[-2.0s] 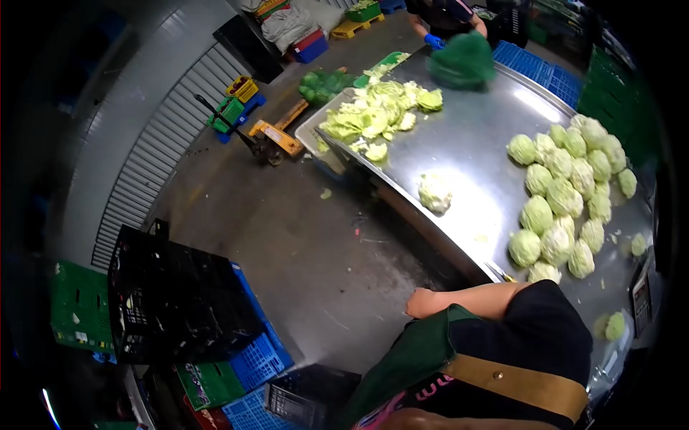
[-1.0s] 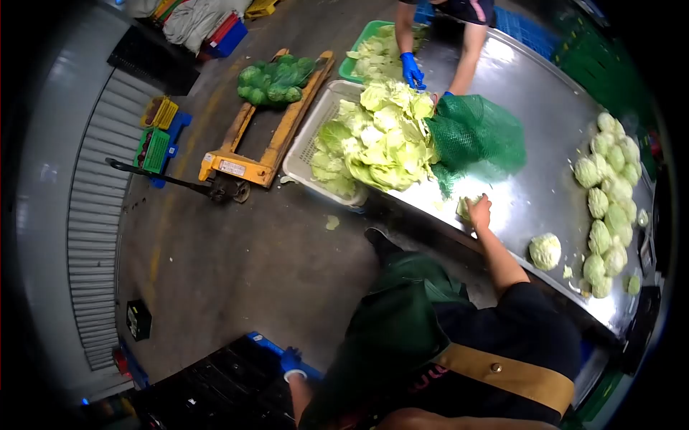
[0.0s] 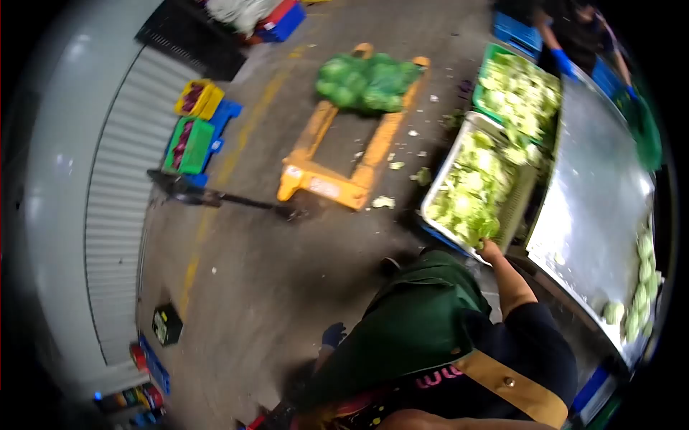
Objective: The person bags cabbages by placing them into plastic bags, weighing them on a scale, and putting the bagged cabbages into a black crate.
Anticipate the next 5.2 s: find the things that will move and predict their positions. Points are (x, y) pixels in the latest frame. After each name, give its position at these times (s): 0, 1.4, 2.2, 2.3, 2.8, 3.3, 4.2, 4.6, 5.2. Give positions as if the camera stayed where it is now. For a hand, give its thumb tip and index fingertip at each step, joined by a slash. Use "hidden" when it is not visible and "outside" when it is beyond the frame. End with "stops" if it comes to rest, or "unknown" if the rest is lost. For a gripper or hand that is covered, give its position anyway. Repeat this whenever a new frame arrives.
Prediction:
green mesh sack of cabbages: (366, 83) (366, 83) (366, 83) (365, 82) (364, 81) (367, 77) (408, 31) (543, 42) (612, 164)
left hand: (343, 328)/(345, 321) (307, 103)/(298, 100) (319, 68)/(319, 69) (327, 72)/(327, 71) (329, 67)/(330, 70) (327, 78)/(328, 77) (365, 57)/(363, 59) (528, 39)/(529, 51) (574, 141)/(577, 137)
right hand: (475, 252)/(480, 240) (448, 151)/(448, 146) (379, 110)/(381, 116) (373, 108)/(375, 114) (354, 112)/(356, 119) (337, 121)/(338, 129) (368, 187)/(366, 189) (386, 196)/(384, 197) (306, 185)/(307, 185)

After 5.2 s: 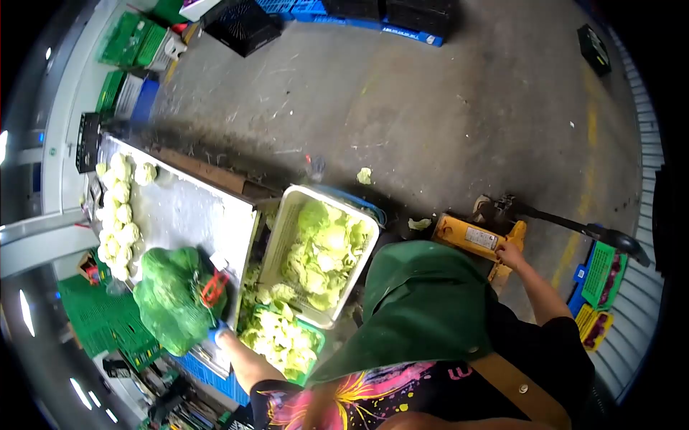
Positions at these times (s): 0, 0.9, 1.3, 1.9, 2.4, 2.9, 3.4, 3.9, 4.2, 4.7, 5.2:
green mesh sack of cabbages: (178, 298) (159, 285) stops
left hand: (219, 315)/(216, 319) (333, 191)/(334, 189) (280, 149)/(280, 147) (275, 82)/(272, 81) (245, 85)/(247, 89) (177, 91)/(182, 93) (137, 122)/(141, 133) (133, 188)/(140, 195) (125, 220)/(132, 228) (131, 253)/(136, 258) (122, 240)/(126, 245)
right hand: (499, 252)/(498, 250) (363, 74)/(359, 72) (424, 68)/(421, 67) unknown

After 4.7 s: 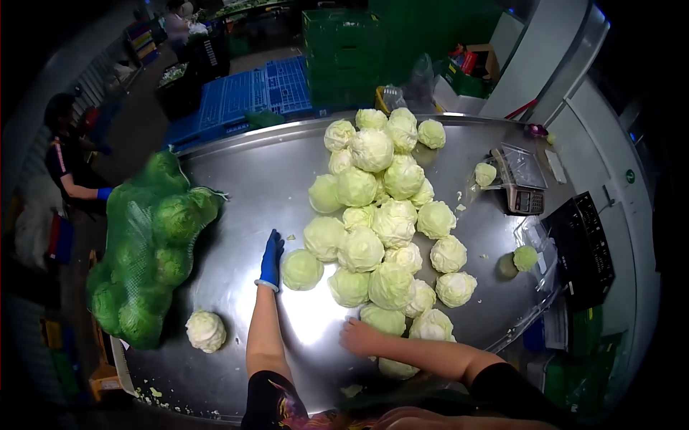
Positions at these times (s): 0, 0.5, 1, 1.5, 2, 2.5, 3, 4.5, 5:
pale green cabbage: (432, 328) (430, 327) (468, 323) (495, 310) (516, 299) (516, 299) (535, 286) (553, 293) (556, 287)
pale green cabbage: (455, 288) (455, 288) (483, 280) (511, 273) stops
smooth green cabbage: (301, 269) (315, 271) (369, 270) (421, 263) stops
large green cabbage: (391, 285) (389, 296) (441, 296) (481, 283) (468, 309) stops
whitish cabbage: (398, 363) (429, 355) (458, 345) (467, 343) (467, 343) (468, 347) (483, 346) (459, 348) (459, 348)
left hand: (272, 241)/(273, 230) (311, 244)/(311, 232) (368, 243)/(366, 234) (417, 240)/(413, 230) (423, 294)/(410, 282) (480, 348)/(470, 333) (501, 342)/(501, 327) (562, 267)/(562, 265) (567, 280)/(571, 265)
right hand: (349, 346)/(349, 344) (364, 333)/(366, 330) (412, 327)/(415, 324) (453, 313)/(456, 310) (480, 331)/(475, 325) (502, 331)/(497, 323) (545, 295)/(559, 286) (580, 280)/(568, 278) (581, 282)/(569, 274)

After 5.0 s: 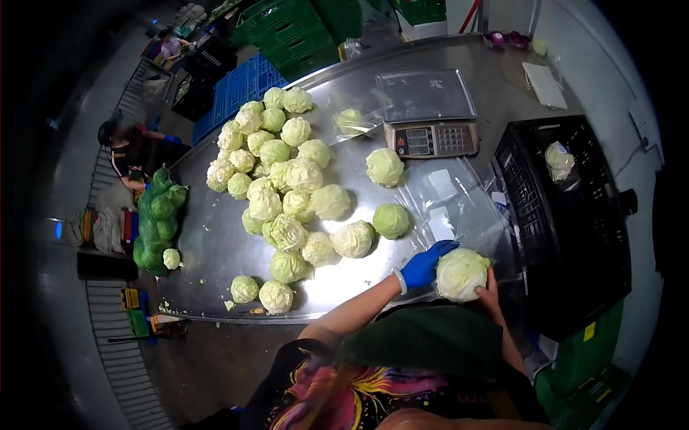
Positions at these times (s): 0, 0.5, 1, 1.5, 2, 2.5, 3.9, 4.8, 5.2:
pale green cabbage: (462, 274) (444, 285) (416, 278) (376, 289) (381, 297) (381, 297) (372, 298) (366, 298) (366, 292)
clear plastic bag with label: (444, 231) (432, 255) (413, 274) (373, 309) (390, 325) (390, 318) (366, 320) (356, 302) (358, 297)
left hand: (443, 271)/(457, 247) (433, 302)/(446, 275) (404, 303)/(423, 280) (342, 305)/(355, 293) (366, 350)/(359, 330) (369, 342)/(369, 332) (352, 329)/(341, 312) (337, 303)/(341, 297) (347, 284)/(361, 276)
right hand: (483, 285)/(480, 260) (442, 288)/(462, 269) (436, 283)/(445, 278) (414, 296)/(421, 304) (430, 341)/(437, 336) (380, 361)/(380, 353) (400, 294)/(395, 293) (378, 315)/(356, 288) (368, 306)/(360, 274)

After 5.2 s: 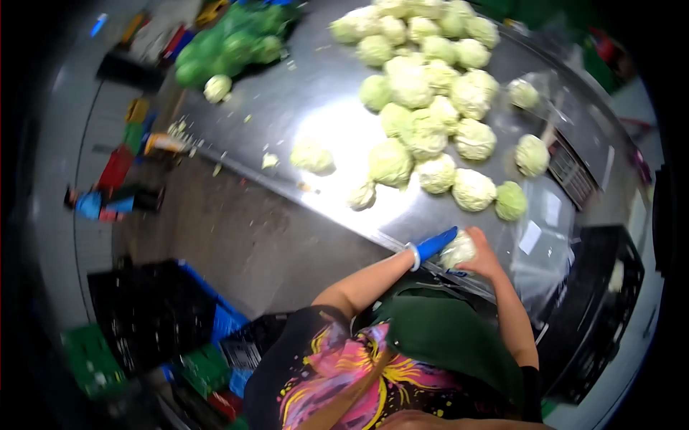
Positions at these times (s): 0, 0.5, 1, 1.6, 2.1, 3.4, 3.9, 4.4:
pale green cabbage: (458, 249) (526, 243) (620, 288) (608, 262) (611, 269) stops
pale green cabbage: (474, 189) (474, 189) (474, 189) (474, 189) (474, 189) (468, 186) (489, 267) (490, 265)
clear plastic bag with label: (458, 252) (530, 244) (622, 291) (609, 263) (611, 269) stops
clear plastic bag with label: hidden hidden (573, 269) (546, 251) (571, 280) (471, 195) (474, 240) (502, 243)
left hand: (455, 232)/(459, 230) (511, 243)/(509, 220) (556, 270)/(562, 255) (526, 285)/(528, 277) (562, 280)/(565, 278) (428, 251)/(439, 240) (482, 265)/(487, 249) (481, 279)/(508, 252)
right hand: (458, 266)/(466, 229) (540, 257)/(537, 239) (620, 312)/(619, 293) (601, 279)/(612, 280) (574, 309)/(572, 306) (479, 204)/(481, 169) (550, 269)/(511, 254) (507, 277)/(517, 259)

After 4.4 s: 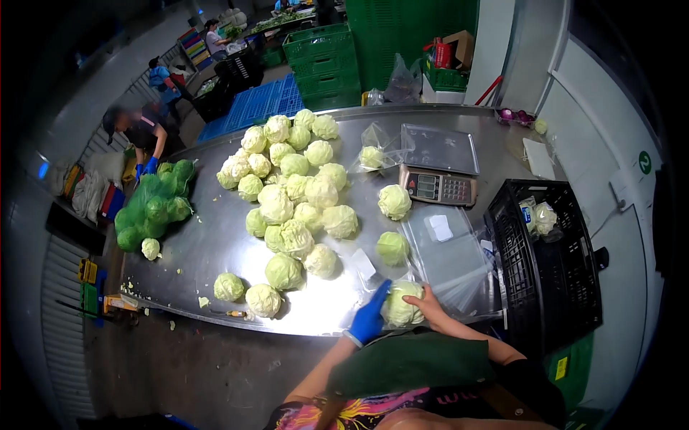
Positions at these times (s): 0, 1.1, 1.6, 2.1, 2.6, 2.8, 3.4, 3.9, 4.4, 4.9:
pale green cabbage: (403, 304) (381, 305) (375, 311) (373, 306) (373, 306) (373, 306) (373, 306) (371, 311) (371, 315) (365, 312)
clear plastic bag with label: (377, 282) (376, 308) (394, 331) (395, 339) (388, 337) (384, 348) (379, 325) (369, 314) (362, 312) (363, 308)
left hand: (380, 317)/(387, 284) (350, 313)/(372, 293) (363, 347)/(377, 334) (362, 356)/(352, 341) (368, 363)/(368, 359) (356, 366)/(350, 349) (363, 345)/(342, 324) (341, 328)/(344, 326) (341, 321)/(349, 321) (352, 302)/(350, 298)
right hand: (403, 302)/(412, 285) (394, 297)/(394, 291) (420, 322)/(417, 314) (437, 355)/(434, 341) (378, 387)/(379, 378) (423, 389)/(427, 379) (402, 323)/(388, 301) (402, 300)/(407, 296) (369, 327)/(351, 298) (368, 322)/(355, 290)

